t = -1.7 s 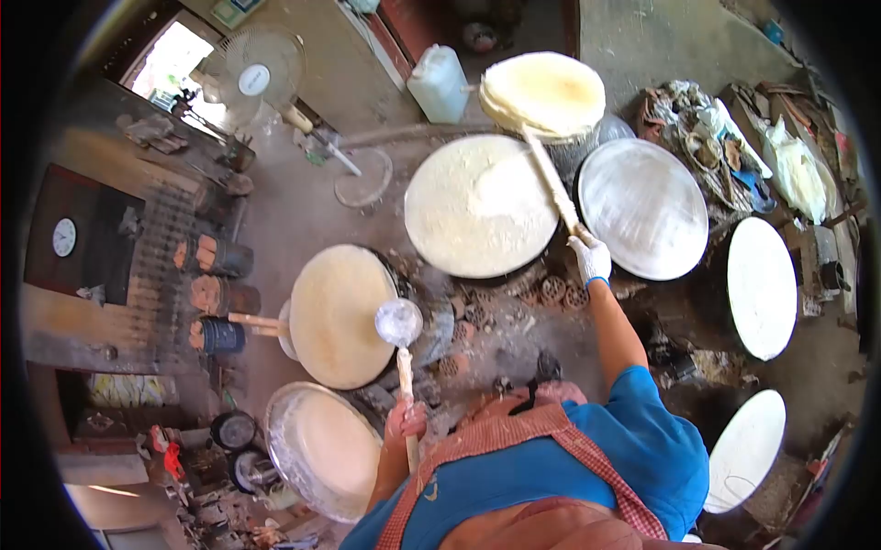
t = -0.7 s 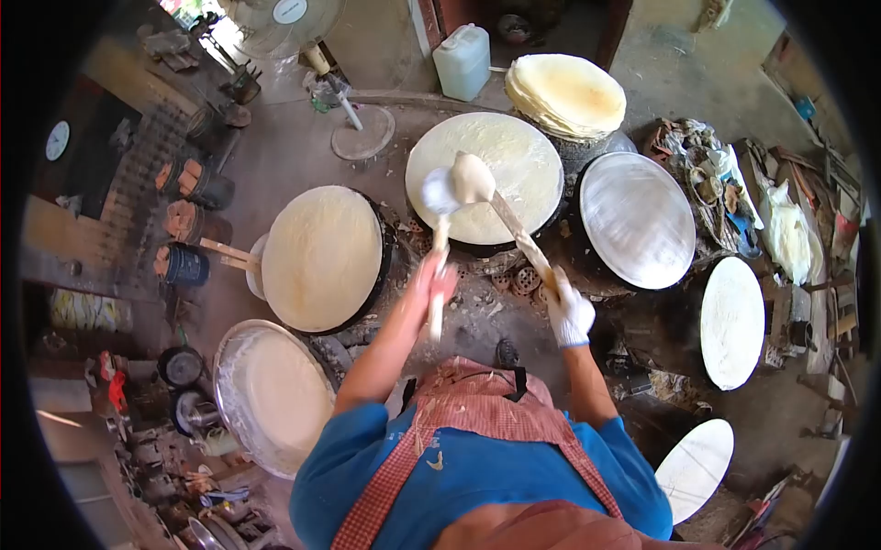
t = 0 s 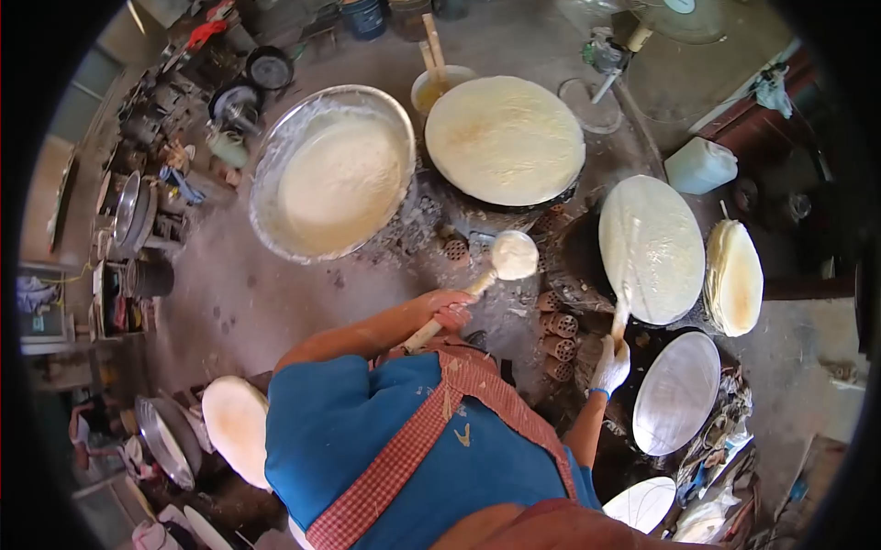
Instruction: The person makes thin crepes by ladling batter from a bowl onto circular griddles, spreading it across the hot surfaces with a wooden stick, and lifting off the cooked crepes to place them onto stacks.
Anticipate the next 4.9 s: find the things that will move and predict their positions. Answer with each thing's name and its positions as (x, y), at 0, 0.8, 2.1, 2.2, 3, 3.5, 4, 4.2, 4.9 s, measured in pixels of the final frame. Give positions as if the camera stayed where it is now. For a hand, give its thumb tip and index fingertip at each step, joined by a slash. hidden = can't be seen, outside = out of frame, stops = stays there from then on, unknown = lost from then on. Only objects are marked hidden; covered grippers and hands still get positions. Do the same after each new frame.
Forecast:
metal ladle with wooden handle: (476, 287) (368, 257) (518, 252) (541, 251) (531, 235) (322, 203) (314, 230) (322, 220) (163, 124)
flat wooden spreading stick: (626, 282) (460, 210) (809, 224) (811, 276) (765, 323) (434, 134) (344, 204) (358, 212) (281, 83)
thin round crepe: (504, 140) (504, 140) (744, 160) (759, 208) (736, 277) stops
left hand: (472, 294)/(460, 302) (355, 262)/(356, 266) (502, 268)/(517, 265) (521, 264)/(537, 264) (511, 246)/(528, 250) (318, 217)/(331, 212) (319, 237)/(318, 237) (325, 222)/(327, 225) (170, 163)/(167, 129)
right hand: (611, 337)/(617, 340) (519, 263)/(524, 255) (788, 217)/(787, 224) (784, 264)/(782, 272) (740, 323)/(735, 338) (479, 163)/(488, 161) (371, 202)/(391, 196) (379, 224)/(401, 223) (334, 157)/(342, 145)

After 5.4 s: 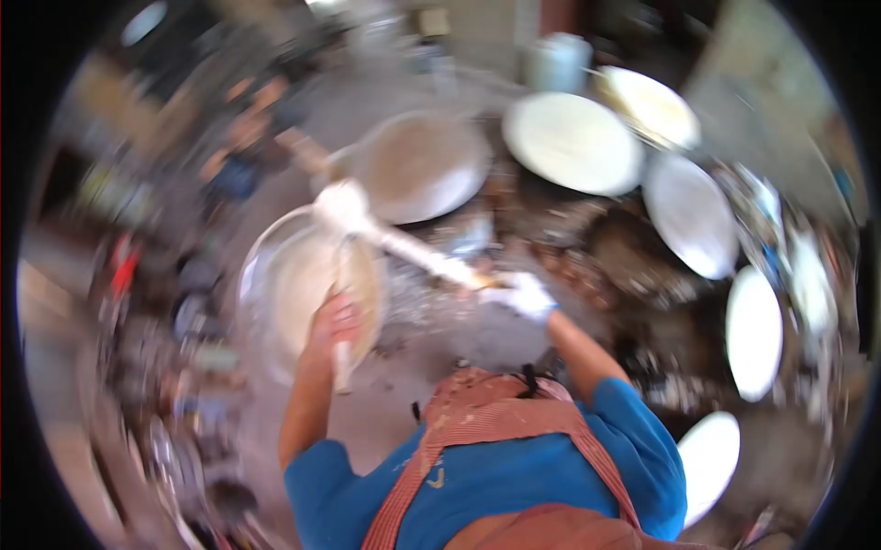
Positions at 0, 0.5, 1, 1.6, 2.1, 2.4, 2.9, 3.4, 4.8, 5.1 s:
metal ladle with wooden handle: (343, 268) (680, 244) (696, 181) (652, 189) (633, 202) (631, 207) (636, 210) (618, 222) (554, 240) (546, 247)
flat wooden spreading stick: (427, 257) (710, 339) (727, 258) (722, 218) (726, 228) (739, 227) (706, 207) (684, 228) (669, 244) (667, 241)
left hand: (342, 294)/(342, 299) (671, 248)/(667, 252) (679, 193)/(694, 178) (629, 205)/(644, 185) (614, 219)/(619, 198) (614, 226)/(619, 202) (626, 232)/(625, 208) (617, 251)/(609, 227) (543, 272)/(537, 245) (535, 277)/(534, 256)
right hand: (485, 298)/(487, 292) (706, 394)/(703, 401) (721, 304)/(728, 297) (720, 246)/(722, 244) (715, 258)/(715, 257) (738, 262)/(735, 258) (726, 250)/(718, 248) (719, 269)/(715, 266) (659, 292)/(664, 291) (666, 275)/(667, 275)

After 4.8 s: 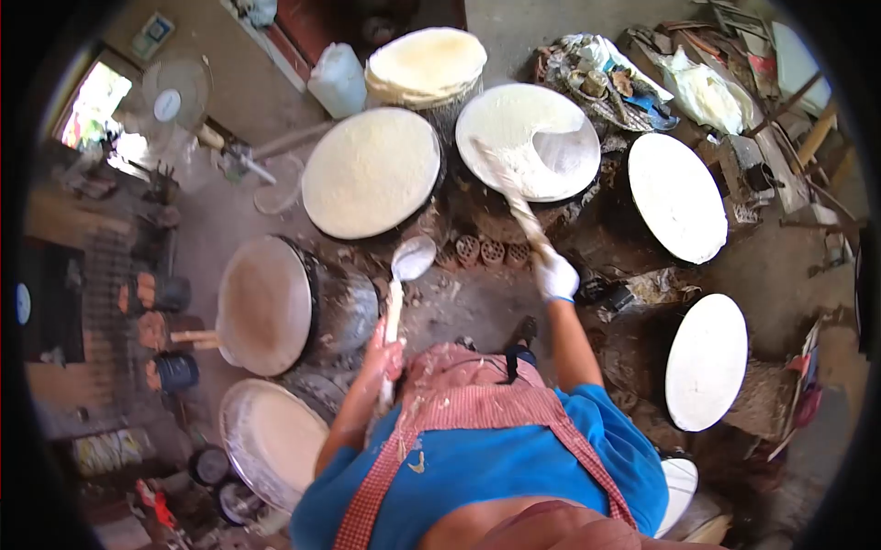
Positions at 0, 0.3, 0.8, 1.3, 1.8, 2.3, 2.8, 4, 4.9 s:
metal ladle with wooden handle: (395, 302) (390, 317) (420, 294) (472, 276) (442, 274) (432, 246) (484, 159) (342, 432) (320, 486)
flat wooden spreading stick: (516, 201) (511, 201) (558, 190) (588, 146) (590, 150) (578, 136) (602, 164) (363, 313) (321, 446)
left hand: (402, 343)/(386, 316) (398, 354)/(388, 332) (421, 335)/(420, 342) (468, 302)/(467, 318) (438, 308)/(436, 323) (423, 264)/(423, 282) (494, 167)/(484, 170) (352, 444)/(363, 444) (316, 481)/(319, 485)
right hand: (536, 257)/(544, 249) (532, 237)/(535, 232) (581, 242)/(584, 237) (605, 195)/(608, 192) (601, 194)/(601, 186) (599, 179)/(600, 176) (620, 215)/(624, 211) (436, 336)/(443, 338) (331, 440)/(335, 423)

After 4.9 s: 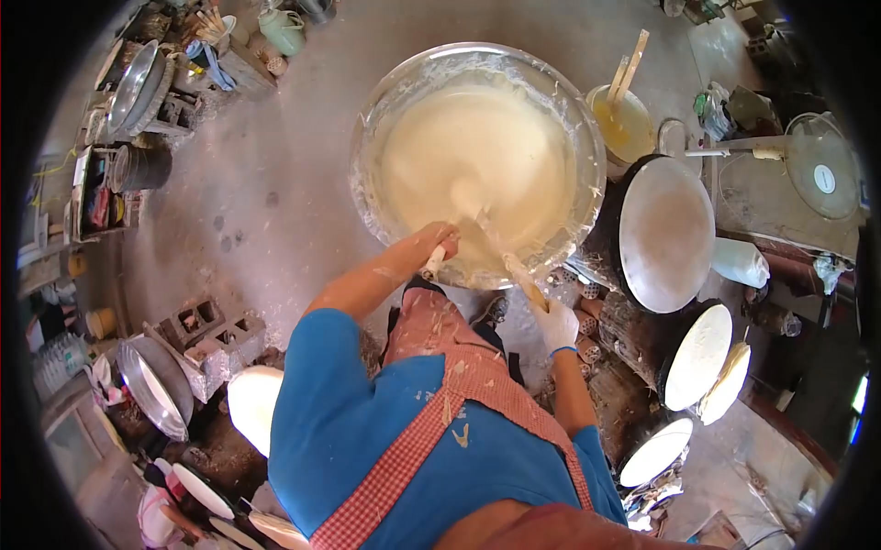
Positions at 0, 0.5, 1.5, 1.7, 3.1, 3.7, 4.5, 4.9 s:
metal ladle with wooden handle: (446, 241) (796, 96) (620, 295) (696, 256) (596, 231) (593, 244) (590, 248) (551, 267)
flat wooden spreading stick: (509, 260) (739, 137) (623, 321) (712, 329) (704, 289) (709, 287) (705, 266) (686, 270)
left hand: (454, 235)/(447, 240) (680, 354)/(716, 27) (620, 290)/(624, 297) (690, 279)/(690, 260) (560, 253)/(585, 226) (567, 273)/(582, 239) (566, 286)/(575, 251) (545, 313)/(537, 274)
right hand: (535, 305)/(550, 308) (697, 266)/(702, 253) (620, 395)/(625, 392) (677, 387)/(689, 379) (685, 312)/(684, 303) (696, 318)/(691, 307) (711, 306)/(700, 294) (709, 309)/(697, 292)

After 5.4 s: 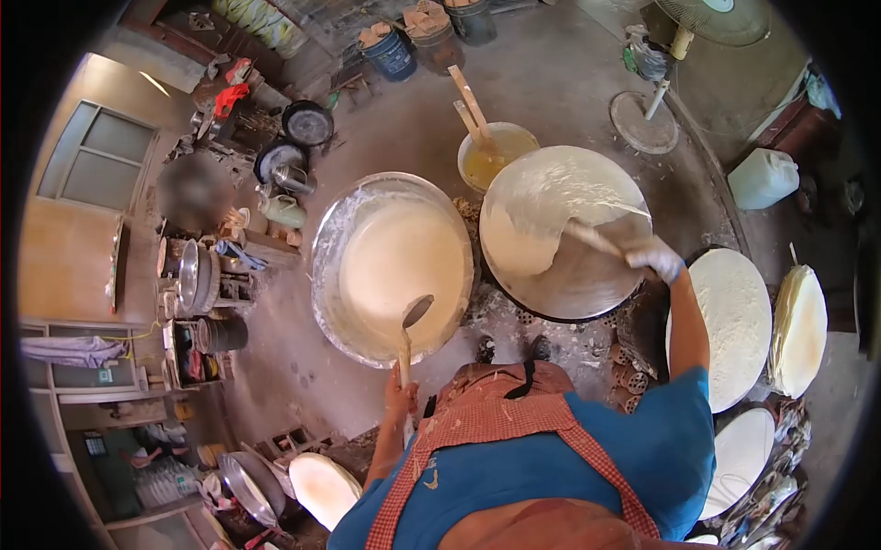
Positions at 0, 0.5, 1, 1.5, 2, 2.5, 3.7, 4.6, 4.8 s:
metal ladle with wooden handle: (405, 351) (402, 356) (384, 351) (352, 366) (382, 381) (427, 380) (419, 348) (471, 312) (472, 343)
flat wooden spreading stick: (578, 231) (547, 224) (629, 349) (565, 321) (537, 322) (607, 313) (610, 249) (557, 326) (557, 321)
left hand: (415, 383)/(400, 359) (413, 389)/(398, 367) (386, 380)/(381, 354) (336, 391)/(352, 377) (372, 404)/(368, 414) (414, 400)/(407, 409) (404, 362)/(415, 359) (478, 332)/(470, 338) (464, 347)/(473, 349)
right hand: (627, 261)/(619, 250) (629, 251)/(616, 240) (628, 415)/(631, 401) (544, 372)/(549, 367) (555, 354)/(564, 348) (596, 364)/(606, 352) (623, 307)/(627, 301) (558, 394)/(570, 389) (555, 405)/(560, 407)

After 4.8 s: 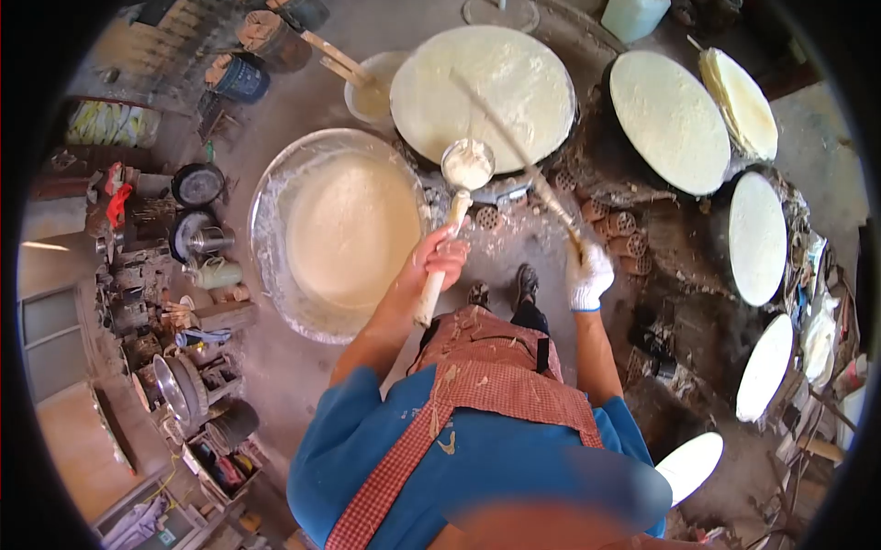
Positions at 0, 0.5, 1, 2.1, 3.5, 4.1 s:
metal ladle with wooden handle: (456, 216) (562, 279) (695, 381) (726, 354) (661, 472) (645, 485)
flat wooden spreading stick: (523, 162) (693, 256) (666, 462) (759, 345) outside (366, 508)
thin round crepe: (764, 367) (764, 367) (764, 367) (763, 368) outside (423, 510)
left hand: (450, 225)/(460, 221) (542, 285)/(558, 283) (691, 377)/(689, 386) (724, 352)/(722, 358) (673, 463)/(658, 469) (654, 479)/(641, 484)
right hand: (574, 244)/(580, 243) (664, 308)/(666, 312) (633, 469)/(627, 472) (746, 393)/(748, 394) (417, 547)/(413, 545) (396, 473)/(391, 467)

